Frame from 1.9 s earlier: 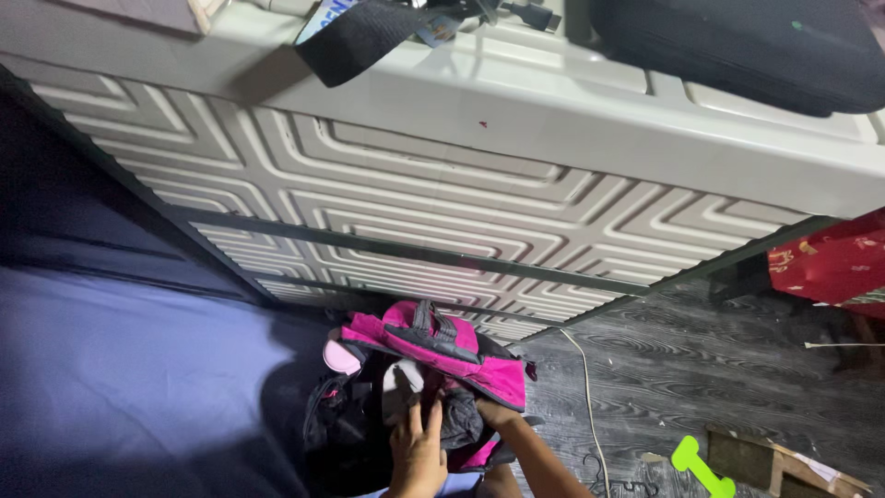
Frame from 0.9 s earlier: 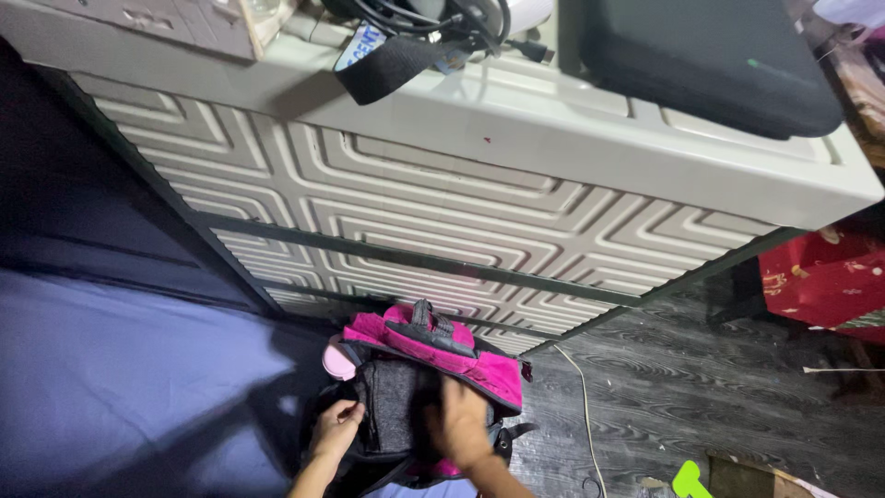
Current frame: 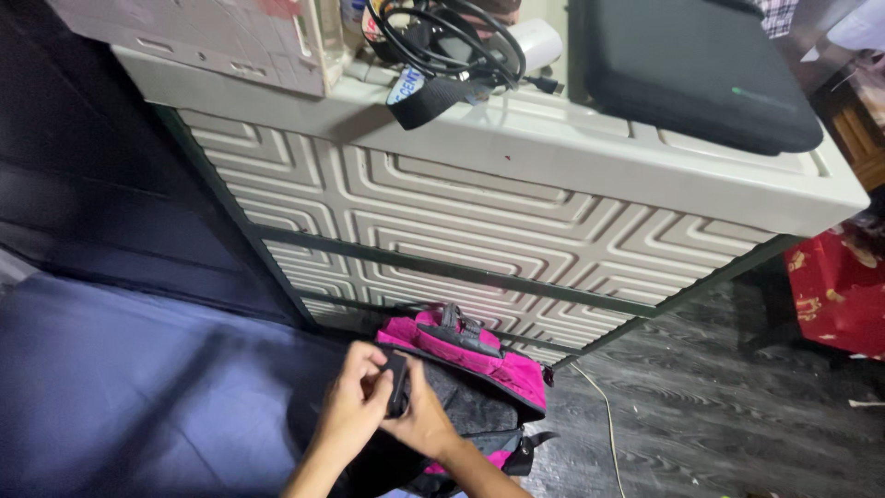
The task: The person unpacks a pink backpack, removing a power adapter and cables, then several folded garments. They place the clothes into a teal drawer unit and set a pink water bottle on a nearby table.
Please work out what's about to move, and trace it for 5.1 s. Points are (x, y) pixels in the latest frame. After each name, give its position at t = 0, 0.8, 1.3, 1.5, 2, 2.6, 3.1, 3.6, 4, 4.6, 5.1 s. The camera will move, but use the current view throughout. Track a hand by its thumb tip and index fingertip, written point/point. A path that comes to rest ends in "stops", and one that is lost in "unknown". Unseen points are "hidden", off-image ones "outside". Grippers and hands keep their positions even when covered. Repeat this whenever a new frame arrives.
black power adapter with coiled cables: (393, 385) (441, 323) (476, 316) (474, 341) (563, 315) outside (635, 121) (661, 142) (647, 123) outside (688, 175)
left hand: (388, 375)/(378, 363) (373, 367)/(349, 330) (401, 373)/(395, 369) (406, 370)/(393, 360) (441, 338)/(442, 309) outside (537, 101)/(533, 92) (551, 144)/(567, 98) (438, 174)/(525, 187) (440, 145)/(450, 153) outside
right hand: (367, 422)/(398, 353) (428, 318)/(453, 283) (489, 297)/(481, 290) (512, 306)/(465, 316) (655, 309)/(531, 252) outside (692, 110)/(614, 92) (681, 155)/(582, 146) (679, 120)/(584, 131) outside/(786, 112) (749, 153)/(630, 146)

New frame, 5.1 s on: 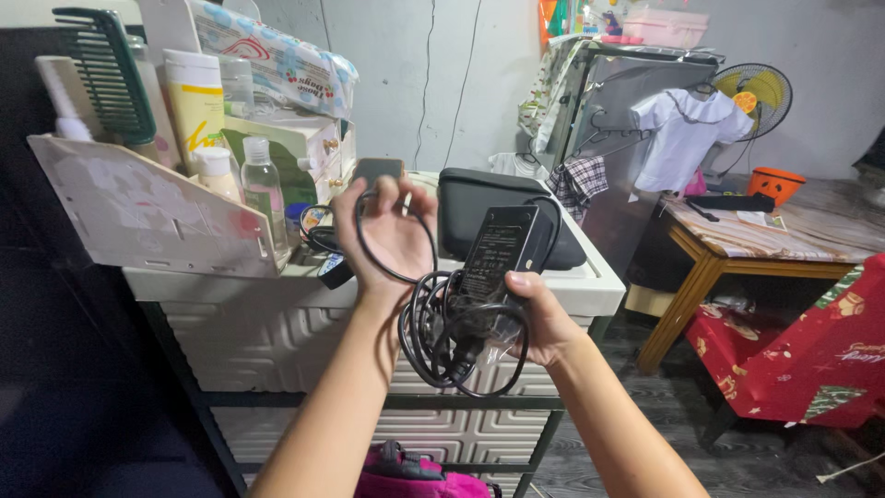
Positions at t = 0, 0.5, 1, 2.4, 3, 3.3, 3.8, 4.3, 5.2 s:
black power adapter with coiled cables: (484, 288) (523, 123) (501, 184) (488, 189) (490, 195) (484, 185) (459, 176) stops
left hand: (358, 182)/(382, 210) (424, 163)/(441, 175) (463, 219)/(438, 178) (456, 188)/(425, 159) (461, 196)/(434, 165) (473, 230)/(445, 184) (450, 213)/(420, 174) (448, 204)/(425, 174) (459, 204)/(423, 170)
right hand: (514, 272)/(469, 277) (550, 78)/(522, 102) (496, 155)/(495, 177) (509, 136)/(508, 149) (530, 148)/(544, 146) (483, 182)/(517, 145) (461, 181)/(480, 162) (454, 181)/(475, 159) (460, 184)/(501, 160)

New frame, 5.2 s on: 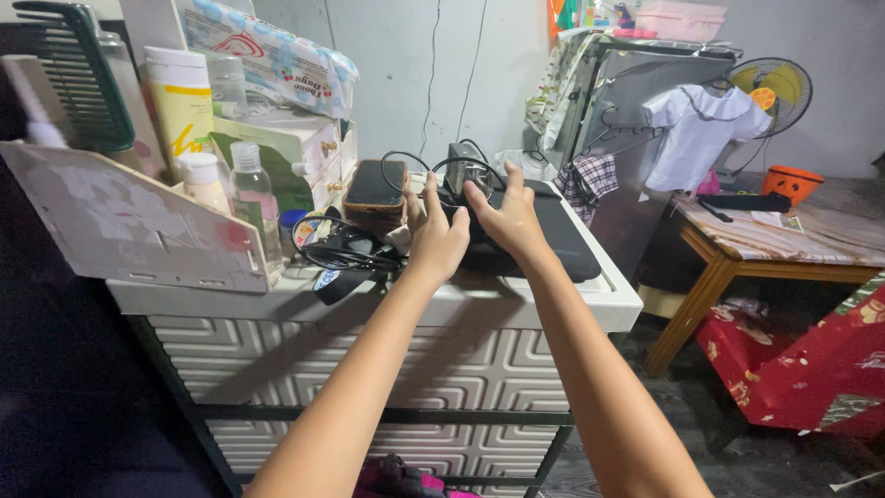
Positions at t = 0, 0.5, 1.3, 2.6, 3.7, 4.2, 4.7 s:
left hand: (465, 210)/(427, 172) (433, 412)/(431, 362) outside outside outside outside outside
right hand: (466, 188)/(510, 161) (442, 390)/(446, 356) outside outside outside outside outside

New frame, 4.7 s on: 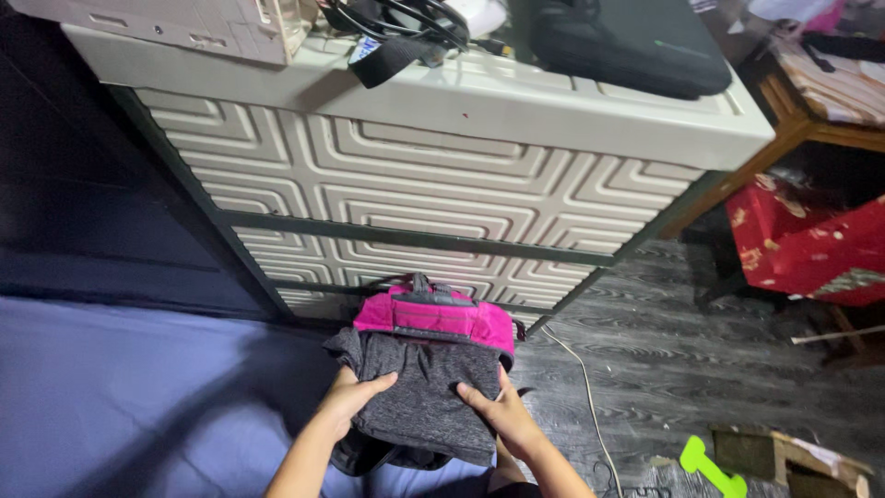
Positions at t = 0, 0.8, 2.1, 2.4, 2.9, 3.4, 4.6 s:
stack of folded clothes with gray top: (422, 391) (492, 416) (674, 388) (706, 359) (722, 273) (756, 192) (610, 48)
left hand: (395, 376)/(385, 359) (445, 391)/(431, 368) (622, 340)/(603, 333) (673, 312)/(642, 300) (701, 231)/(669, 227) (720, 163)/(704, 178) (591, 41)/(581, 57)
right hand: (462, 388)/(473, 361) (555, 415)/(552, 381) (741, 371)/(728, 363) (768, 340)/(761, 333) (785, 254)/(777, 253) (811, 177)/(802, 159) (633, 20)/(621, 20)

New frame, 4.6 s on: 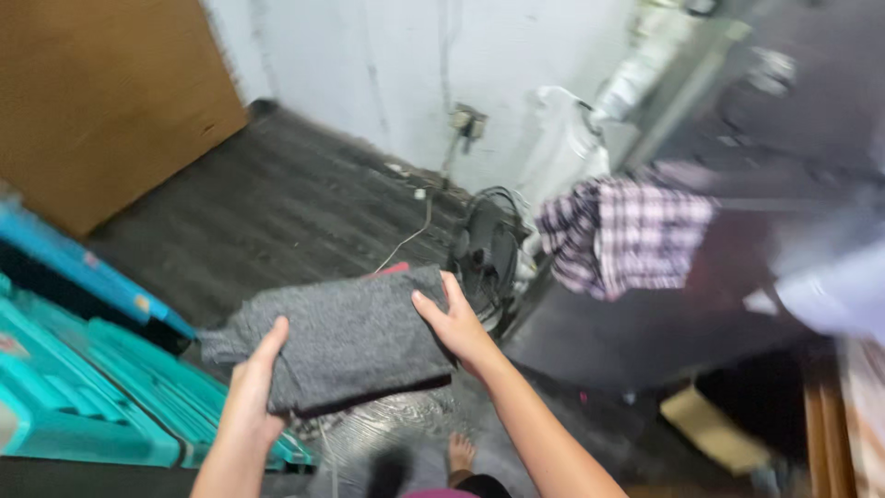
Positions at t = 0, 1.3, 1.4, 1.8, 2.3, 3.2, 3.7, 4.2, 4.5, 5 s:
stack of folded clothes with gray top: (346, 339) (258, 279) (255, 277) (264, 289) (226, 289) (231, 242) (212, 236) (211, 258) (229, 287) (282, 337)
wide teal plastic drawer: hidden (152, 344) (152, 344) (152, 344) (152, 344) (152, 344) (152, 344) (152, 344) (152, 344) (168, 392)
left hand: (283, 328)/(299, 330) (204, 302)/(208, 302) (211, 301)/(216, 300) (235, 319)/(236, 319) (205, 318)/(207, 314) (233, 250)/(228, 254) (220, 233)/(213, 234) (240, 214)/(216, 253) (271, 264)/(253, 301) (321, 344)/(315, 356)
right hand: (417, 299)/(420, 283) (242, 205)/(238, 220) (232, 204)/(231, 218) (214, 222)/(217, 250) (176, 244)/(162, 260) (147, 208)/(171, 249) (130, 212)/(156, 249) (105, 271)/(128, 297) (133, 328)/(127, 348) (166, 379)/(162, 387)

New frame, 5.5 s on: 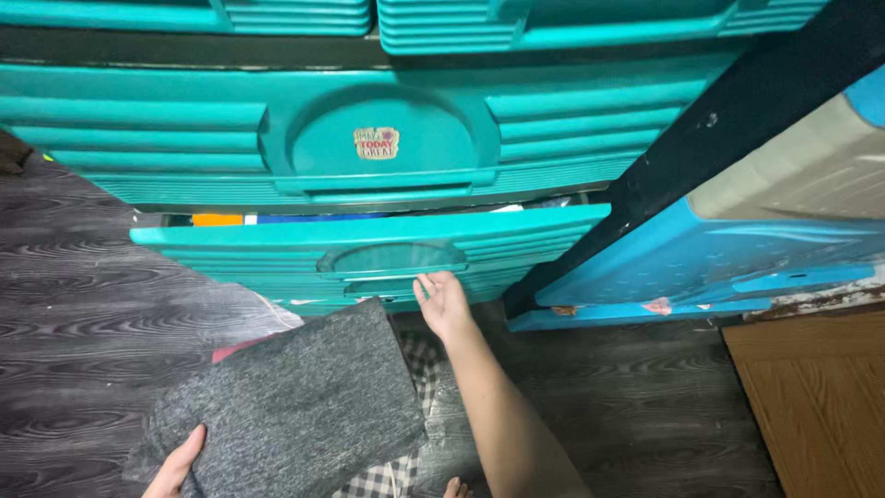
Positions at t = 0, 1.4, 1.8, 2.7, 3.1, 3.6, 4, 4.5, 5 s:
stack of folded clothes with gray top: (290, 408) (286, 370) (262, 390) (359, 383) (384, 314) (390, 310) (379, 339) (318, 319) (323, 322)
wide teal plastic drawer: (391, 259) (391, 237) stops
wide teal plastic drawer with clothes: (380, 292) (397, 283) (396, 283) (396, 336) (396, 336) (391, 334) (390, 371) stops
left hand: (199, 441)/(209, 417) (234, 378)/(248, 372) (239, 395)/(252, 389) (289, 371)/(303, 357) (347, 312)/(359, 313) (369, 306)/(355, 313) (353, 332)/(338, 334) (279, 317)/(237, 286) (321, 336)/(277, 297)
right hand: (432, 275)/(437, 267) (455, 293)/(433, 293) (447, 286)/(426, 284) (444, 331)/(402, 326) (429, 314)/(437, 283) (430, 304)/(449, 286) (423, 331)/(440, 308) (348, 315)/(382, 277) (330, 345)/(334, 299)

